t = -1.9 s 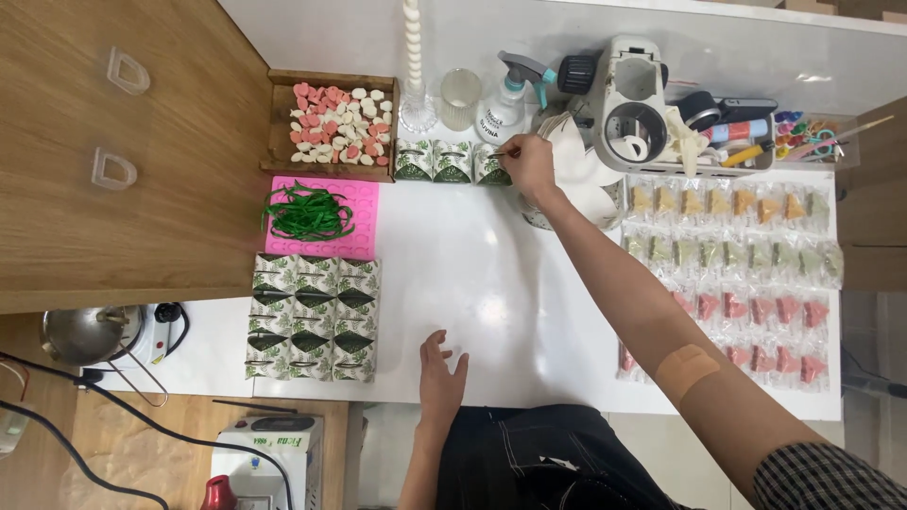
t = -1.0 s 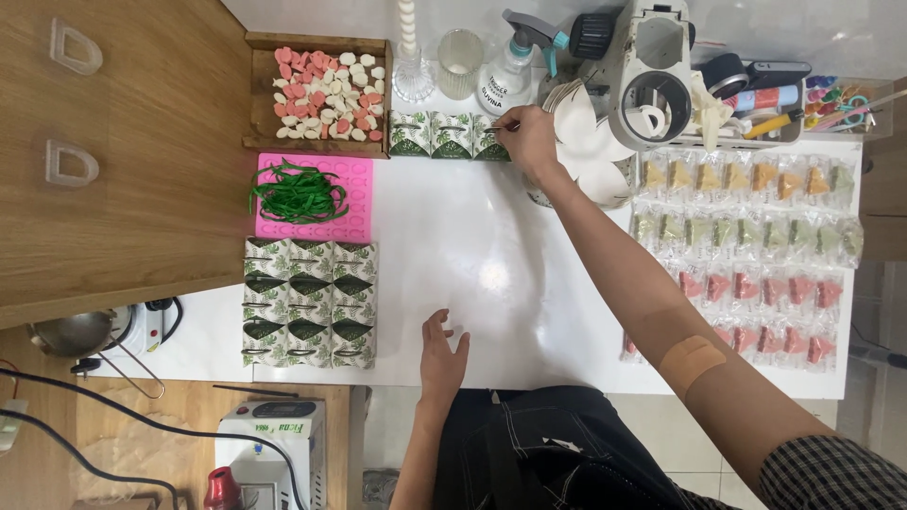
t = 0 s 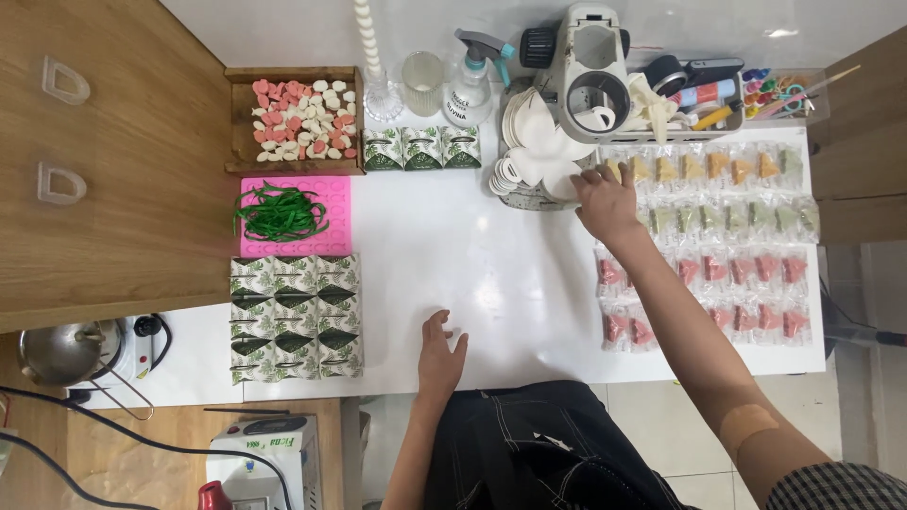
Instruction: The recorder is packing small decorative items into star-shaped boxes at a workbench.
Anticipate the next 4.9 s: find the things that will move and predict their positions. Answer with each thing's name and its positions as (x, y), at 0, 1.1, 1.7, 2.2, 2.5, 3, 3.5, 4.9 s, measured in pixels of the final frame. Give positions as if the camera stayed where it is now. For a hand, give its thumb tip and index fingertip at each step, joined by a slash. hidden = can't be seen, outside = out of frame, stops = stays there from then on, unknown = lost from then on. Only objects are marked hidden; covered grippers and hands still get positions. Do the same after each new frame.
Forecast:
leaf-print petal-fold paper box: (546, 156) (535, 300) (527, 301) (512, 303) (527, 300) (537, 302) (537, 293) (544, 287)
wrapped pink triangular piece: (614, 327) (614, 327) (614, 327) (609, 328) (624, 333) (550, 307) (559, 305) hidden
left hand: (464, 336)/(445, 312) (489, 326)/(489, 324) (495, 341)/(490, 330) (475, 327)/(452, 318) (492, 314)/(473, 307) (491, 311)/(483, 301) (530, 289)/(473, 297) (539, 297)/(538, 264)
right hand: (577, 212)/(572, 182) (529, 348)/(523, 330) (632, 324)/(617, 337) (603, 318)/(600, 319) (601, 333)/(599, 322) (529, 300)/(534, 285) (531, 296)/(566, 266) (548, 296)/(541, 283)

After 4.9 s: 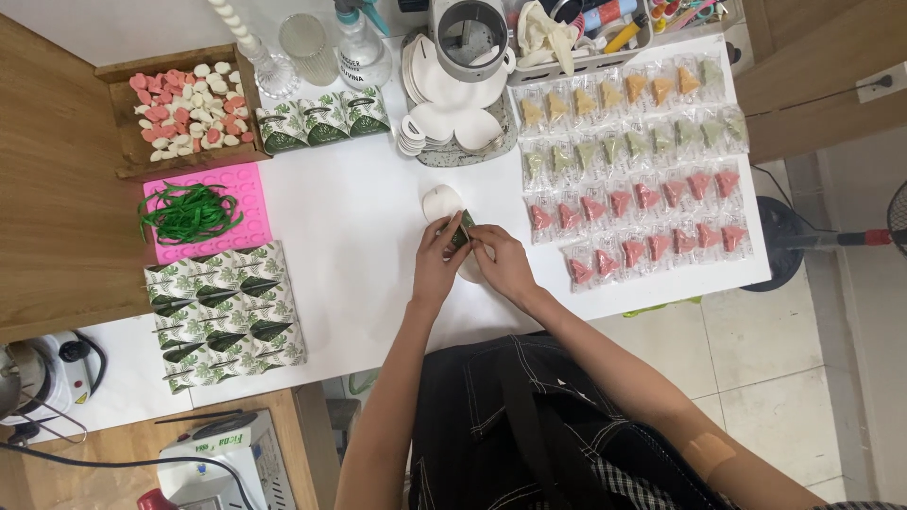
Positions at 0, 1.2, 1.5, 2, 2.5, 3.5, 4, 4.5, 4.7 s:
leaf-print petal-fold paper box: (456, 231) (462, 236) (464, 235) (474, 235) (469, 238) (466, 240) (464, 240) (470, 242) (471, 251)
left hand: (470, 245)/(461, 212) (451, 252)/(447, 226) (462, 247)/(457, 230) (466, 245)/(462, 235) (450, 260)/(429, 238) (457, 242)/(457, 229) (464, 250)/(461, 235) (477, 254)/(444, 225) (499, 267)/(439, 236)
right hand: (476, 241)/(469, 231) (471, 243)/(470, 235) (475, 240)/(468, 220) (487, 232)/(486, 219) (477, 244)/(466, 246) (477, 240)/(473, 232) (482, 239)/(478, 229) (490, 251)/(482, 231) (488, 257)/(477, 240)

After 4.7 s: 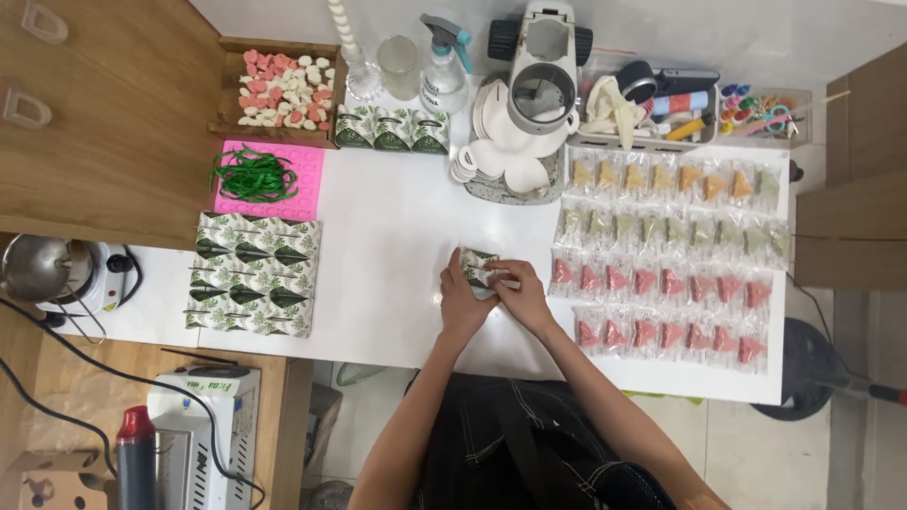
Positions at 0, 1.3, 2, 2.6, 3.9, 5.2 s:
leaf-print petal-fold paper box: (479, 272) (364, 175) (363, 158) stops
leaf-print petal-fold paper box: (510, 153) (510, 153) (514, 151) (520, 144) (491, 186) (507, 266)
left hand: (501, 295)/(455, 249) (382, 183)/(343, 167) (430, 249)/(389, 223) (454, 271)/(428, 242) (459, 269)/(445, 248) (478, 295)/(465, 276)
right hand: (494, 283)/(489, 264) (480, 279)/(478, 265) (547, 199)/(541, 191) (534, 195)/(523, 185) (523, 257)/(512, 244) (599, 317)/(595, 319)

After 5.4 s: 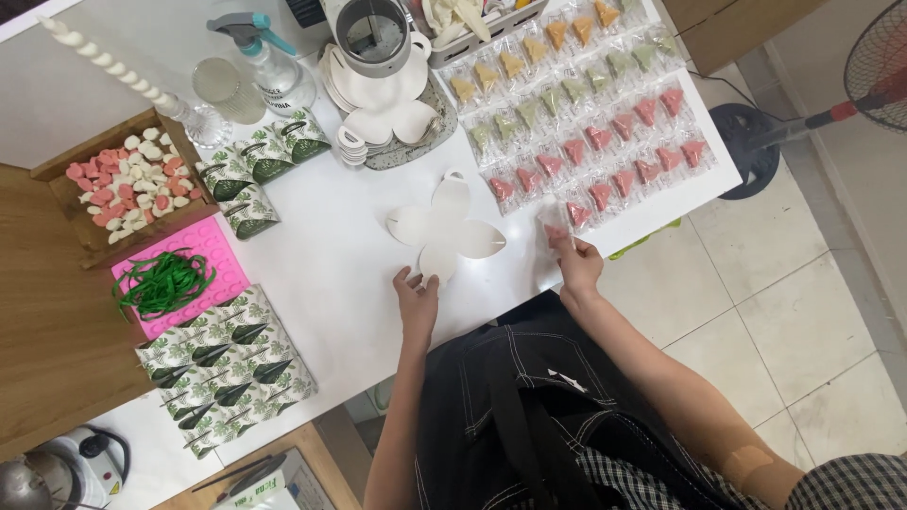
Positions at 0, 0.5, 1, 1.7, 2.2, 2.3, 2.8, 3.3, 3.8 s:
leaf-print petal-fold paper box: (445, 231) (433, 239) (425, 235) (423, 237) (417, 244) (420, 244) (421, 238) (417, 232) (418, 227)
wrapped pink triangular piece: (556, 234) (436, 233) (427, 234) (426, 238) (417, 239) (419, 240) (425, 225) stops
left hand: (435, 278)/(407, 268) (397, 232)/(376, 220) (395, 253)/(381, 240) (404, 263)/(404, 281) (446, 281)/(419, 287) (445, 284)/(423, 283) (379, 258)/(368, 256) (385, 251)/(360, 253) (421, 234)/(361, 249)
right hand: (558, 234)/(554, 241) (441, 235)/(446, 226) (437, 233)/(439, 213) (426, 183)/(433, 145) (421, 253)/(414, 220) (424, 251)/(419, 224) (431, 239)/(429, 212) (422, 239)/(419, 218) (463, 230)/(494, 215)

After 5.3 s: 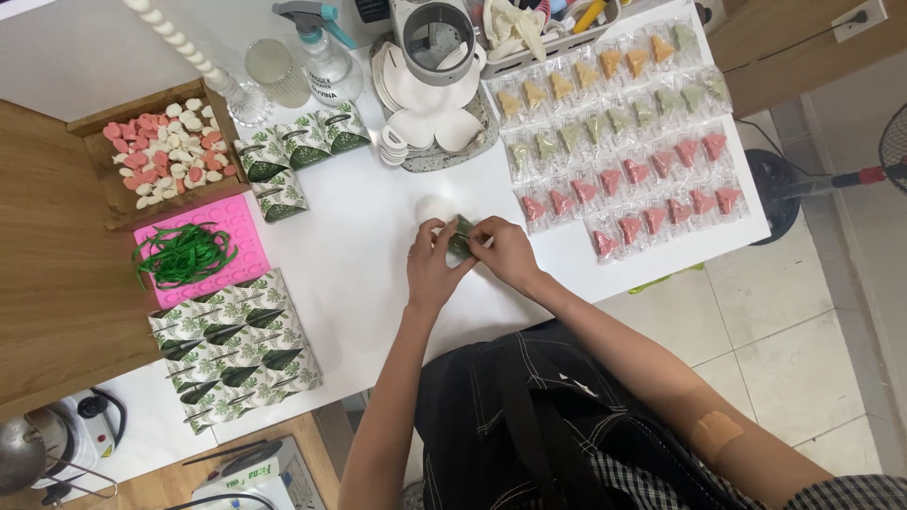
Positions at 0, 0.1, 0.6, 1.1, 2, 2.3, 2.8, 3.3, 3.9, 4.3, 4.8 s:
leaf-print petal-fold paper box: (452, 234) (456, 240) (458, 236) (460, 233) (460, 232) (465, 232) (462, 230) (472, 221) (463, 231) (443, 247) (454, 243)
left hand: (474, 260)/(454, 224) (466, 252)/(425, 227) (450, 254)/(445, 226) (451, 250)/(451, 218) (463, 246)/(458, 229) (463, 243)/(458, 228) (462, 235)/(459, 220) (469, 239)/(460, 230) (465, 245)/(450, 222) (451, 260)/(425, 230) (408, 263)/(415, 269)
right hand: (471, 242)/(471, 237) (473, 242)/(473, 236) (470, 239)/(466, 234) (470, 231)/(468, 225) (472, 229)/(472, 222) (471, 232)/(474, 224) (473, 231)/(473, 224) (479, 227)/(476, 217) (475, 228)/(462, 211) (453, 249)/(437, 233) (468, 228)/(465, 223)

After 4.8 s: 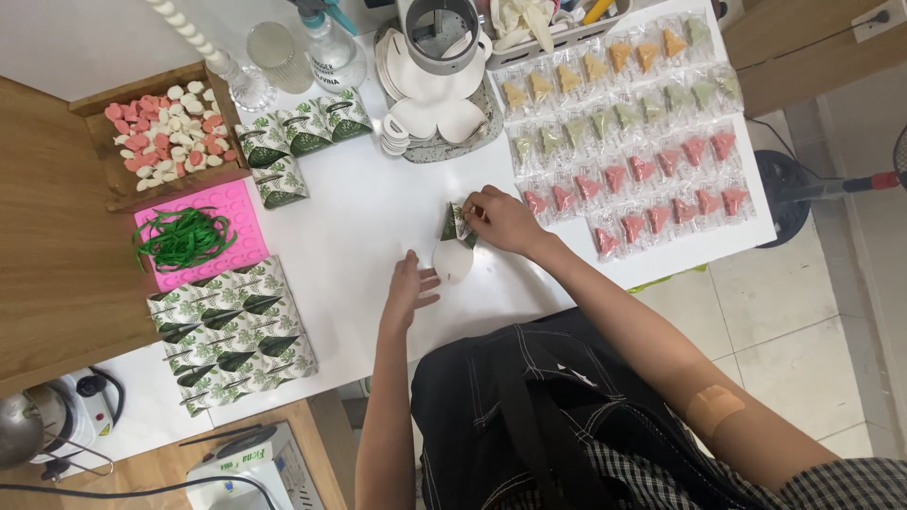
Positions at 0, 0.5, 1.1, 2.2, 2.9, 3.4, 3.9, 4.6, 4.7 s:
leaf-print petal-fold paper box: (458, 234) (467, 225) (473, 224) (383, 222) (327, 180) (323, 171) stops
leaf-print petal-fold paper box: (435, 103) (435, 103) (435, 103) (435, 103) (435, 103) (435, 103) (443, 107) (453, 180) (440, 211)
left hand: (411, 253)/(418, 259) (463, 246)/(451, 223) (466, 236)/(466, 224) (417, 224)/(369, 222) (366, 185)/(325, 202) (366, 184)/(317, 200) (369, 186)/(320, 205) (396, 256)/(409, 243) (403, 263)/(417, 251)
right hand: (471, 218)/(469, 214) (476, 220)/(474, 221) (483, 228)/(483, 224) (444, 225)/(432, 227) (487, 225)/(479, 230) (494, 208)/(484, 211) (497, 148)/(490, 143) (492, 243)/(481, 236) (495, 269)/(482, 261)

